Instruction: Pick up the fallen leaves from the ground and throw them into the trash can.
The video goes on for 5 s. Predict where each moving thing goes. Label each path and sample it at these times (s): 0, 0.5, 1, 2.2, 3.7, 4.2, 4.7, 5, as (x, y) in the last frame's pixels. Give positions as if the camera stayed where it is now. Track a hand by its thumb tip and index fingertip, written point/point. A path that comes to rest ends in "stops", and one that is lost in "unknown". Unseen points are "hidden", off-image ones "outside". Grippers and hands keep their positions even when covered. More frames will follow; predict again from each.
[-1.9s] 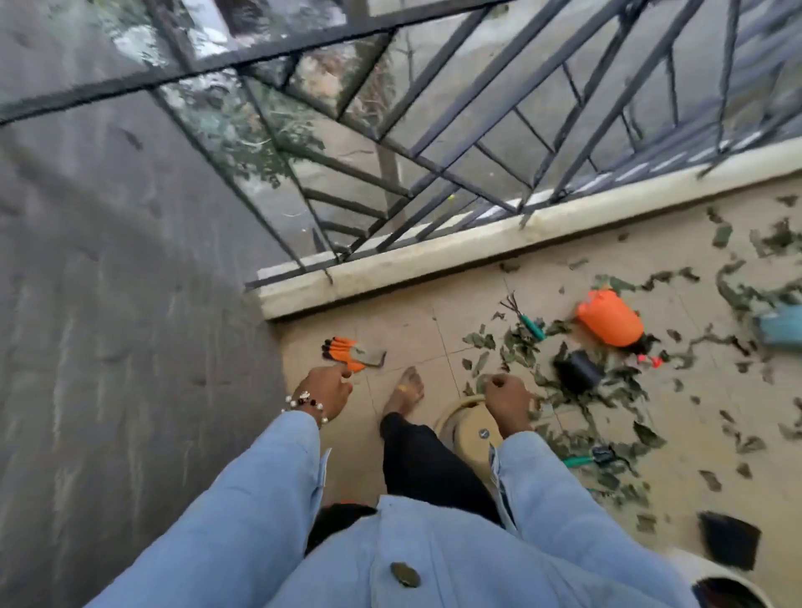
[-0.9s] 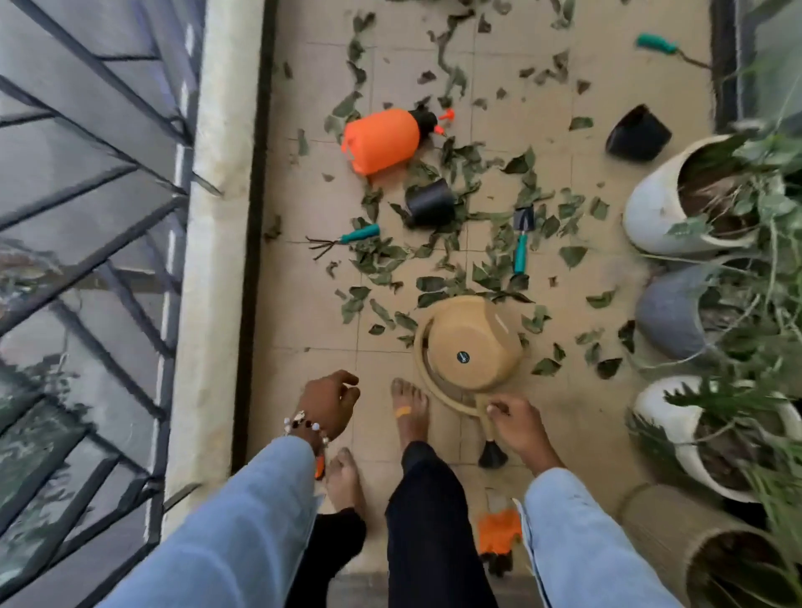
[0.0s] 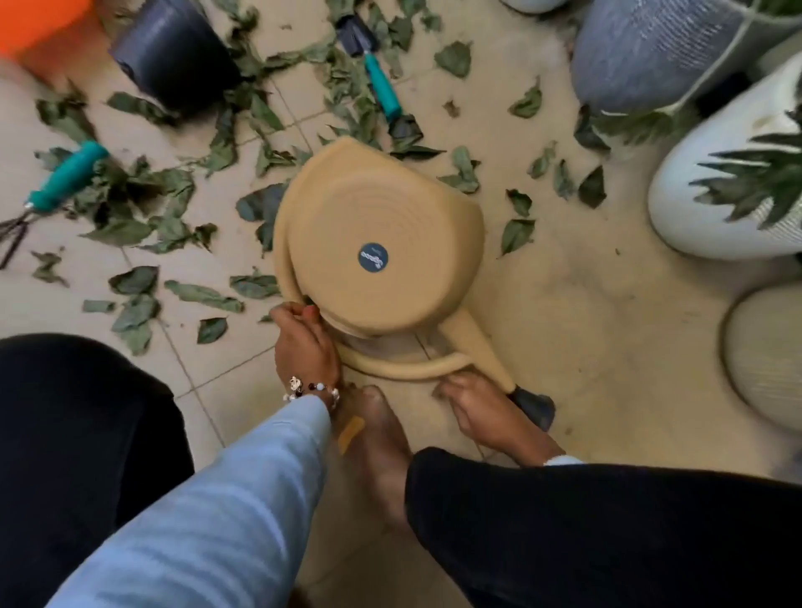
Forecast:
tan plastic watering can: (382, 251) (390, 263) (390, 260) (345, 362) stops
bunch of green leaves: hidden hidden hidden (202, 175) hidden (170, 329) hidden hidden
left hand: (302, 315)/(296, 321) (364, 402)/(367, 381) (370, 392)/(370, 361) (90, 69)/(184, 70) unknown
right hand: (459, 407)/(439, 399) (450, 387)/(443, 344) (436, 383)/(422, 373) (160, 139)/(131, 128) (281, 338)/(271, 297) (165, 315)/(156, 298) (222, 288)/(205, 275) (278, 306)/(268, 293)

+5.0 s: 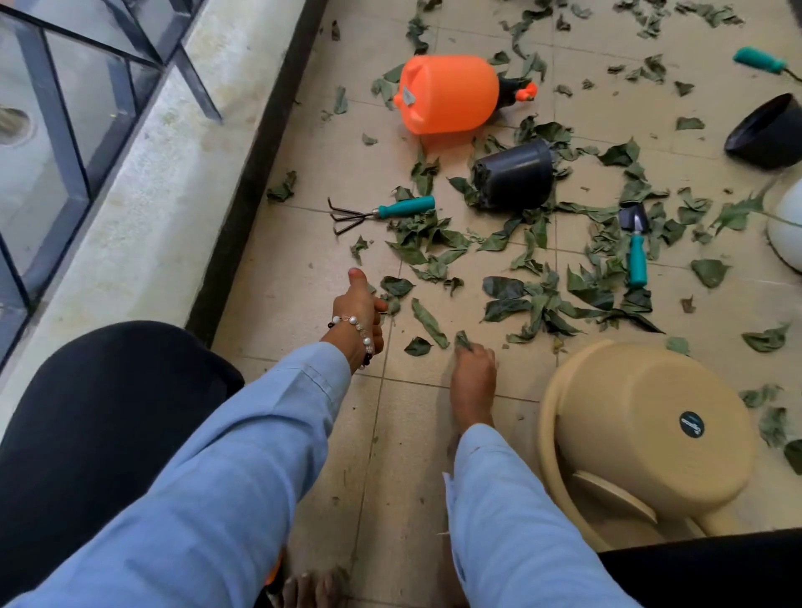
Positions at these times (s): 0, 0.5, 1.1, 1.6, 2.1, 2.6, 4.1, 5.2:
bunch of green leaves: hidden hidden (341, 319) (301, 368) (339, 283) (289, 260) (365, 279) (381, 288)
left hand: (353, 271)/(382, 305) (350, 291)/(375, 315) (314, 282)/(331, 295) (291, 330)/(295, 343) (330, 276)/(342, 279) (262, 206)/(274, 208) (362, 237)/(367, 249) (368, 224)/(376, 256)
right hand: (469, 357)/(464, 343) (427, 347)/(421, 340) (370, 281)/(355, 277) (374, 310)/(364, 293) (342, 251)/(348, 238) (285, 231)/(262, 227) (442, 267)/(449, 260) (420, 278)/(425, 269)

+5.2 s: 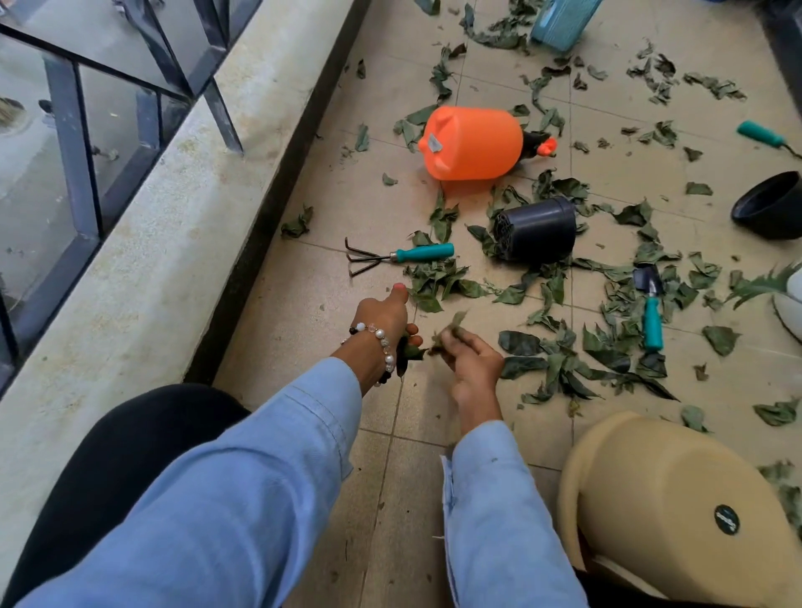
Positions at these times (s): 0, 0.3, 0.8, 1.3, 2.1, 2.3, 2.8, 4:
bunch of green leaves: (409, 350) (448, 362) (454, 364) (431, 357) (445, 361) (445, 344) (455, 371) (449, 378)
left hand: (401, 281)/(406, 315) (441, 281)/(451, 325) (459, 292)/(463, 323) (433, 280)/(440, 315) (441, 280)/(438, 323) (445, 289)/(438, 314) (474, 297)/(480, 330) (459, 299)/(461, 339)
right hand: (446, 337)/(451, 328) (443, 351)/(447, 329) (518, 372)/(524, 364) (506, 351)/(506, 342) (452, 342)/(443, 328) (472, 325)/(453, 328) (527, 406)/(523, 395) (544, 387)/(571, 373)

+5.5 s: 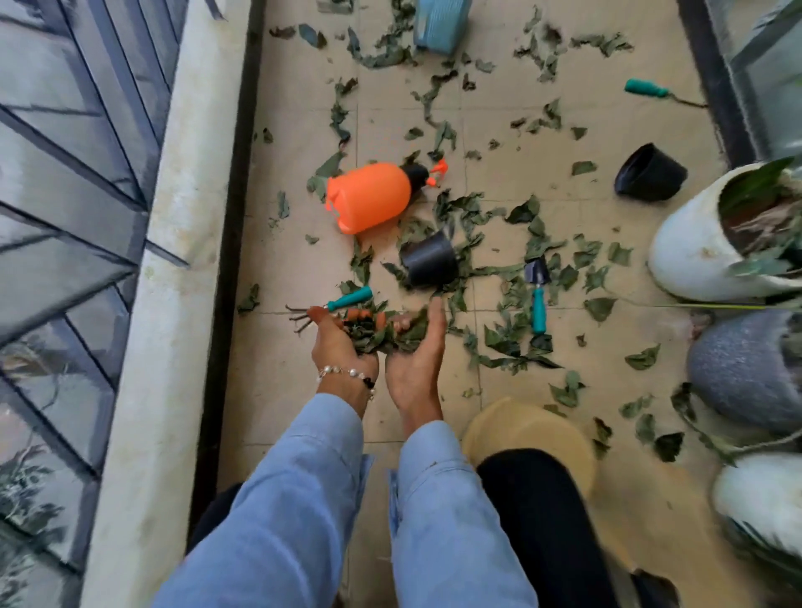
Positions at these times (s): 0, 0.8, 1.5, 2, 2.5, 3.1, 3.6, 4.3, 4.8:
bunch of green leaves: (382, 331) outside outside outside outside outside outside hidden hidden
left hand: (314, 304)/(347, 315) outside outside outside outside outside outside outside outside
right hand: (425, 304)/(410, 321) outside outside outside outside outside outside outside outside

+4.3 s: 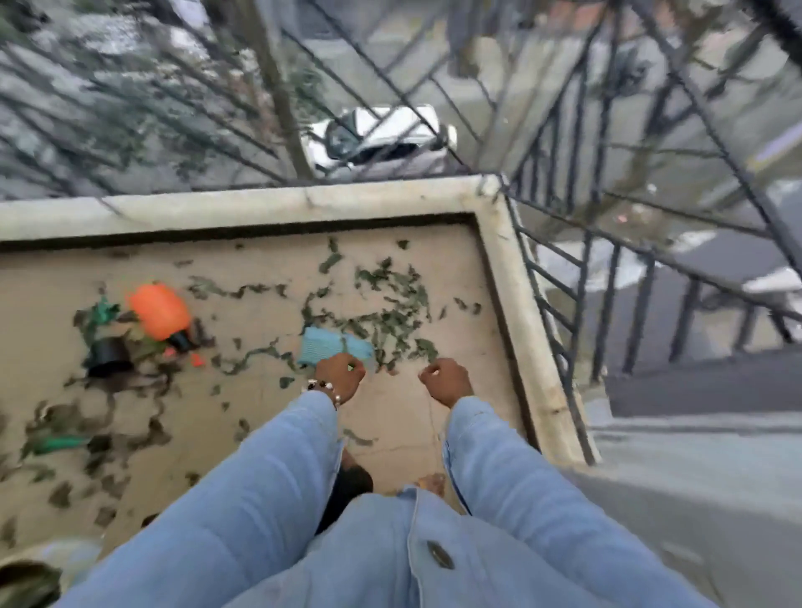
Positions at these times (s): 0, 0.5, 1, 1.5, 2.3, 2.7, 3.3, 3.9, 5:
left hand: (352, 369)/(353, 371) (97, 417)/(105, 419) outside outside outside outside outside (69, 257)/(66, 264) (75, 279)/(60, 284)
right hand: (416, 372)/(418, 379) (192, 357)/(204, 352) outside outside outside outside (18, 247)/(26, 251) (86, 272)/(88, 271) (112, 321)/(128, 318)

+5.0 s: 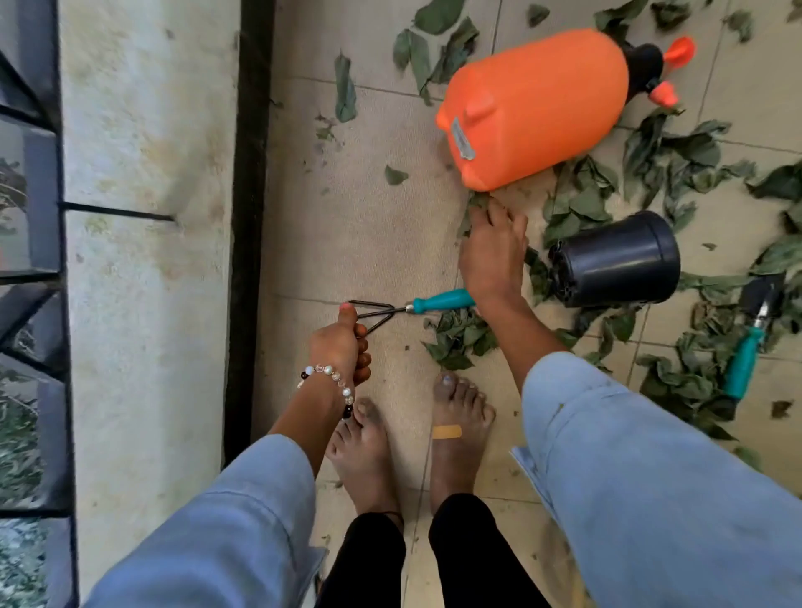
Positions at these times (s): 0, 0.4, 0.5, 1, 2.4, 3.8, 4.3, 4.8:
bunch of green leaves: hidden (372, 339) (384, 332) (364, 408) (381, 430) (460, 393) (465, 373) (473, 371)
left hand: (348, 300)/(365, 328) (355, 274)/(391, 306) (356, 266)/(407, 298) (357, 371)/(368, 391) (372, 362)/(388, 396) (478, 334)/(473, 365) (489, 337)/(484, 346) (503, 324)/(496, 345)
right hand: (473, 240)/(473, 204) (451, 255)/(444, 237) (412, 307)/(406, 288) (368, 417)/(358, 424) (469, 378)/(459, 363) (488, 375)/(496, 358) (541, 341)/(546, 307) (566, 335)/(579, 308)

